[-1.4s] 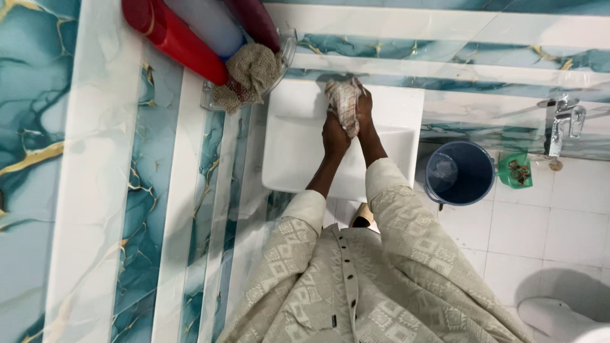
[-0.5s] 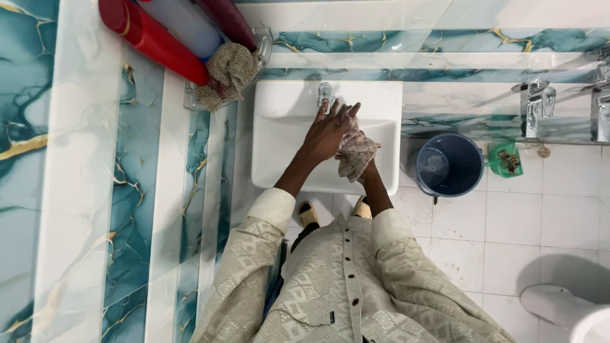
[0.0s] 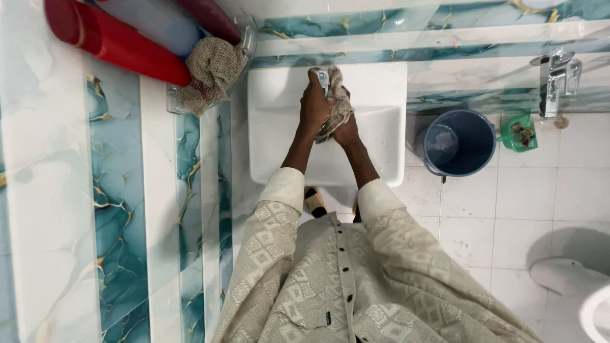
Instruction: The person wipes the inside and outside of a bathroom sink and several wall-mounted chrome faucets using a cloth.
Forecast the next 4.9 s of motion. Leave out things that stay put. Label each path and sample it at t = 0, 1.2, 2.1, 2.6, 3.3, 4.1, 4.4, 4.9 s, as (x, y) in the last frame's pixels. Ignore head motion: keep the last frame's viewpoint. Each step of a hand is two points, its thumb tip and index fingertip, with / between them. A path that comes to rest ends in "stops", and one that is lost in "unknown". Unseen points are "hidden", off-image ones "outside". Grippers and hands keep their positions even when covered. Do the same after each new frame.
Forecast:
beige checkered cloth: (335, 101) (357, 173) (292, 155) (337, 162) (304, 134) (371, 135) (325, 157) (380, 138)
left hand: (333, 97)/(315, 71) (327, 125)/(307, 105) (271, 168)/(265, 156) (273, 161)/(269, 157) (267, 159)/(262, 156) (267, 162)/(263, 154) (270, 159)/(266, 157) (273, 157)/(267, 155)
right hand: (325, 106)/(329, 87) (353, 186)/(361, 166) (295, 176)/(294, 149) (330, 176)/(335, 151) (306, 145)/(316, 124) (364, 149)/(359, 139) (317, 171)/(323, 151) (375, 161)/(366, 143)

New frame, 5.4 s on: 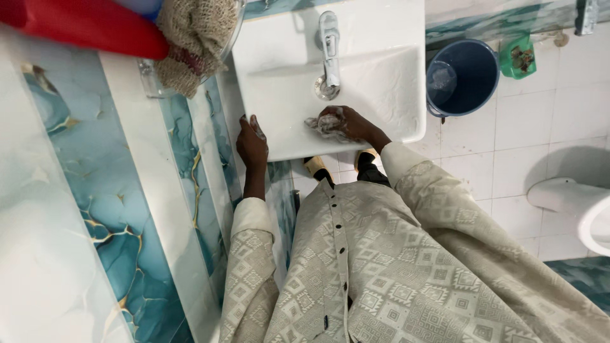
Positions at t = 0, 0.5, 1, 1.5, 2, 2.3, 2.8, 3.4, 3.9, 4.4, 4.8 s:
beige checkered cloth: (328, 126) (370, 108) (405, 41) (351, 16) (353, 24) (358, 37) (356, 26) (378, 63) (286, 90) (282, 38) (268, 63)
right hand: (327, 133)/(321, 119) (371, 117)/(366, 102) (396, 36)/(404, 20) (344, 37)/(363, 5) (351, 36)/(361, 2) (354, 37)/(371, 11) (356, 49)/(366, 13) (380, 53)/(380, 42) (295, 107)/(293, 76) (261, 68)/(271, 32) (250, 93)/(256, 72)

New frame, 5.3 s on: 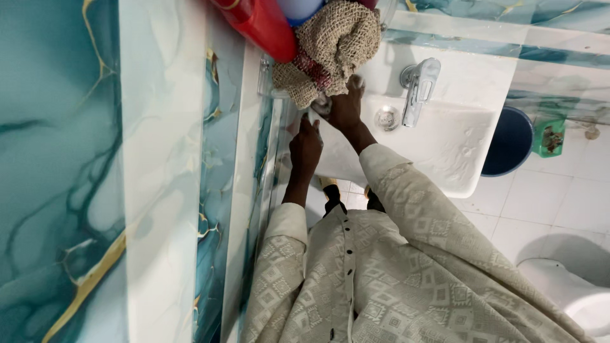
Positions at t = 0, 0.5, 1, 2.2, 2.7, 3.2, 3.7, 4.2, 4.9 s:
beige checkered cloth: (329, 101) (367, 128) (368, 144) hidden (365, 74) (337, 142) (347, 149) (376, 147) (389, 145)
left hand: (319, 126)/(307, 119) (316, 121)/(304, 116) (317, 118)/(305, 111) (316, 124)/(307, 126) (316, 125)/(304, 118) (318, 127)/(310, 112) (330, 127)/(328, 105) (350, 133)/(351, 111) (368, 157)/(366, 144)
right hand: (317, 106)/(326, 84) (368, 140)/(365, 117) (369, 157)/(368, 133) (316, 85)/(329, 52) (345, 92)/(369, 60) (346, 157)/(346, 127) (351, 166)/(350, 140) (370, 161)/(381, 139) (391, 152)/(389, 134)

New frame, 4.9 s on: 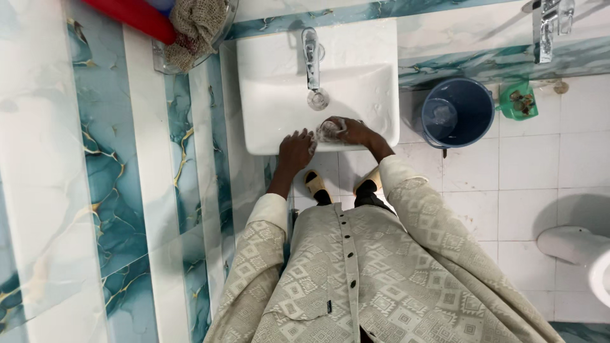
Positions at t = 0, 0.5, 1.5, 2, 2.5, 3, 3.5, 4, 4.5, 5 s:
beige checkered cloth: (331, 131) (312, 112) (359, 120) (407, 126) (464, 136) (532, 138) (565, 125) (562, 119) (595, 94) outside
left hand: (312, 144)/(309, 134) (313, 146)/(310, 138) (325, 142)/(315, 139) (333, 121)/(339, 109) (438, 137)/(447, 116) (524, 124)/(528, 112) (519, 95)/(522, 88) (562, 94)/(550, 94) (567, 94)/(568, 91) (585, 92)/(588, 81)
right hand: (333, 137)/(328, 121) (315, 122)/(312, 105) (358, 112)/(360, 107) (442, 120)/(418, 105) (477, 142)/(492, 118) (572, 152)/(562, 132) outside (586, 138)/outside outside outside

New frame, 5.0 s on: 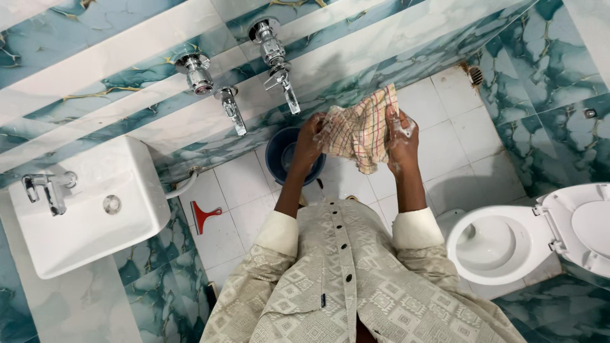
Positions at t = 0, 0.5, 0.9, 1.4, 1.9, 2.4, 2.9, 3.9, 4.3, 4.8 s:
beige checkered cloth: (358, 130) (364, 139) (345, 151) (353, 160) (350, 148) (353, 154) (310, 124) (297, 120) (297, 127) (312, 119)
left hand: (331, 128)/(332, 117) (350, 149)/(354, 140) (320, 137)/(335, 127) (327, 140)/(355, 133) (330, 148)/(324, 132) (349, 143)/(349, 128) (298, 143)/(301, 137) (291, 149)/(290, 143) (294, 148)/(292, 141) (290, 145)/(287, 139)
right hand: (385, 113)/(380, 113) (382, 122)/(375, 102) (374, 180)/(364, 163) (365, 158)/(374, 136) (363, 128)/(376, 120) (367, 146)/(356, 140) (317, 118)/(320, 100) (294, 119)/(309, 101) (296, 110)/(297, 112) (309, 114)/(318, 108)

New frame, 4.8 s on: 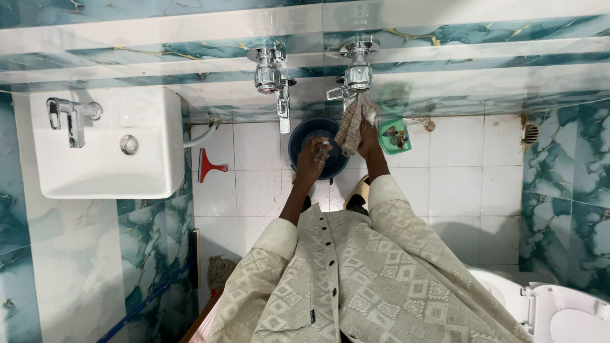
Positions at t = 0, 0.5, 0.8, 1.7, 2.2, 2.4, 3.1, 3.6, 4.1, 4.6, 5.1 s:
beige checkered cloth: (354, 124) (349, 116) (349, 110) (349, 122) (348, 118) (348, 111) (352, 108) (355, 105) (351, 134) (355, 109) (350, 117)
left hand: (326, 148)/(324, 139) (341, 128)/(342, 127) (348, 120)/(339, 111) (340, 130)/(333, 126) (336, 129)/(333, 133) (336, 129)/(334, 134) (342, 131)/(337, 126) (337, 123)/(329, 117) (340, 119)/(333, 112) (349, 121)/(333, 111) (348, 121)/(332, 109)
right hand: (354, 119)/(364, 113) (345, 128)/(362, 102) (354, 115)/(356, 103) (351, 121)/(358, 101) (355, 119)/(355, 99) (353, 120)/(351, 98) (340, 121)/(338, 105) (357, 117)/(356, 99) (355, 125)/(356, 111) (361, 109)/(358, 88) (353, 105)/(351, 96)

